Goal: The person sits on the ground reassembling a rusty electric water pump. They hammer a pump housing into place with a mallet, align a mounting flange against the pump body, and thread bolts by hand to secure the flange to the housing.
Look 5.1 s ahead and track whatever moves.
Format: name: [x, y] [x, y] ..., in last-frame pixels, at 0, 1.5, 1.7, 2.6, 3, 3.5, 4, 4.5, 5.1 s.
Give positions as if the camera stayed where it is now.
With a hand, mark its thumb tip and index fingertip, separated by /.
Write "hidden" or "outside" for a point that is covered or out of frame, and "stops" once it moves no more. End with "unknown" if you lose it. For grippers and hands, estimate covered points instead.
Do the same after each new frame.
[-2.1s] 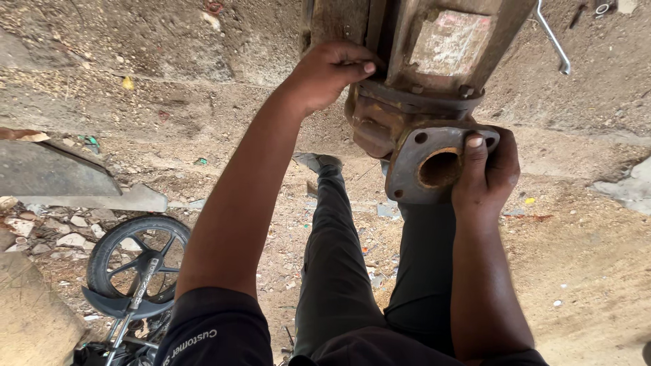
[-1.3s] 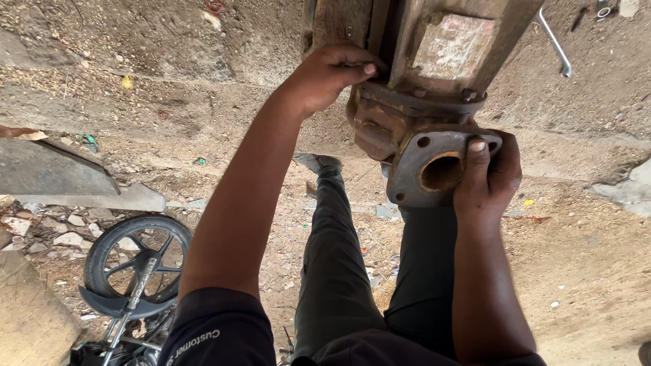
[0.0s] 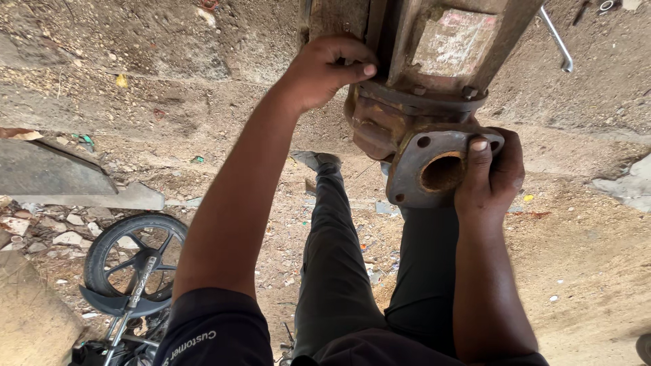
dark rusty bolt: [581, 12] [581, 12] [581, 12] [581, 12] [581, 12] [584, 30] [591, 66] hidden hidden
left hand: [374, 71]/[373, 64] [374, 72]/[368, 66] [376, 73]/[363, 65] [344, 179]/[344, 167] [326, 217]/[328, 212] [321, 232]/[315, 224] [400, 199]/[402, 195] [423, 178]/[419, 177] [419, 179]/[414, 182]
right hand: [483, 141]/[478, 134] [481, 142]/[475, 140] [479, 141]/[474, 138] [449, 148]/[455, 138] [544, 60]/[549, 56] [575, 12]/[578, 11] [588, 58]/[614, 39] [376, 25]/[381, 29] [391, 39]/[388, 37]

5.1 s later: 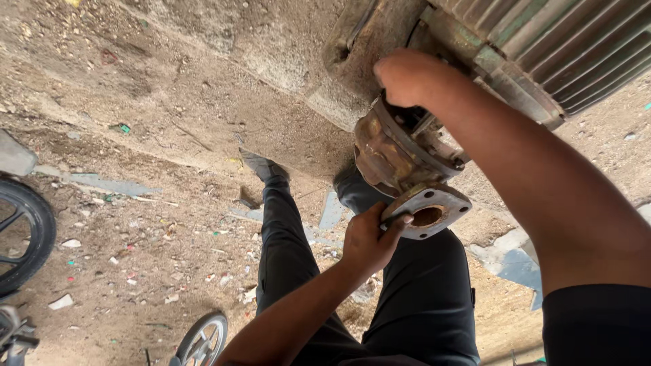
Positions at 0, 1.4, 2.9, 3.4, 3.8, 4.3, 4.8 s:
left hand: [410, 218]/[397, 219] [396, 216]/[388, 215] [383, 86]/[376, 75] [376, 96]/[363, 81] [373, 97]/[370, 88] [372, 100]/[365, 90] [382, 104]/[374, 92]
right hand: [396, 91]/[393, 88] [396, 79]/[425, 82] unknown

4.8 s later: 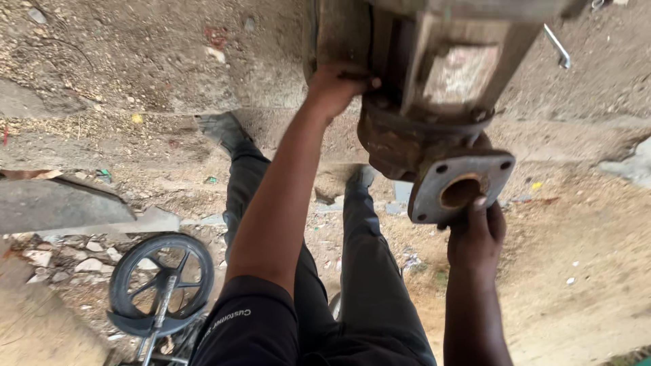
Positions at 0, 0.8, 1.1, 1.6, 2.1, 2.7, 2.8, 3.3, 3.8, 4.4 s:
right hand: [484, 199]/[474, 182] [494, 198]/[485, 177] [494, 198]/[486, 180] [497, 199]/[488, 179] [492, 200]/[486, 179] [490, 201]/[485, 183] [491, 202]/[487, 183] [493, 200]/[486, 183] [493, 201]/[483, 185] [489, 201]/[480, 184]

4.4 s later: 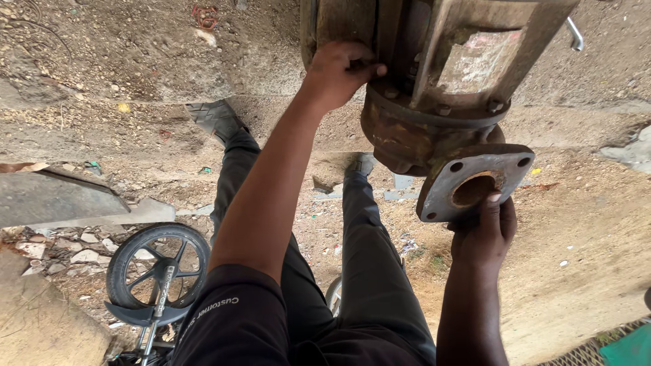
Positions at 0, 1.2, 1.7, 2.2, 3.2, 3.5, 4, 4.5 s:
left hand: [383, 71]/[372, 63] [386, 71]/[371, 62] [379, 71]/[375, 65] [351, 74]/[344, 56] [350, 77]/[340, 71] [352, 74]/[342, 65] [329, 68]/[330, 50] [329, 83]/[322, 73]
right hand: [499, 194]/[489, 176] [495, 193]/[485, 177] [489, 192]/[479, 178] [453, 189]/[442, 180] [463, 194]/[454, 188] [451, 192]/[446, 179] [415, 189]/[413, 184] [429, 199]/[425, 186]

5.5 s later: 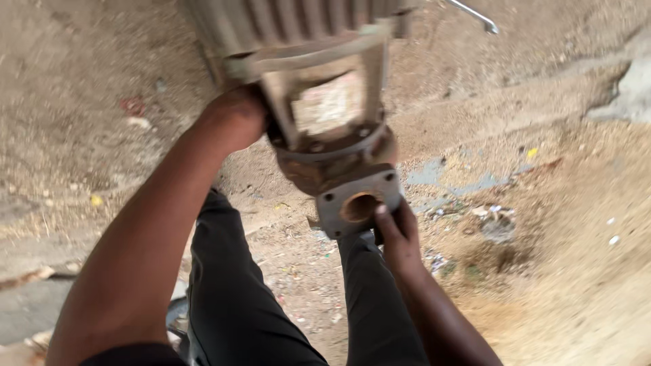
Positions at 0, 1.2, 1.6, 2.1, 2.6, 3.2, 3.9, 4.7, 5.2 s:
left hand: [266, 115]/[265, 106] [263, 118]/[257, 113] [288, 113]/[288, 104] [308, 106]/[295, 108] [283, 126]/[279, 123] [351, 167]/[375, 170] [380, 173]/[403, 162] stops
right hand: [382, 207]/[377, 198] [380, 207]/[384, 191] [388, 169]/[402, 156] [402, 175]/[413, 162] [396, 162]/[406, 148] [314, 79]/[314, 67] [304, 77]/[318, 60] [311, 72]/[335, 56] [310, 71]/[335, 56]

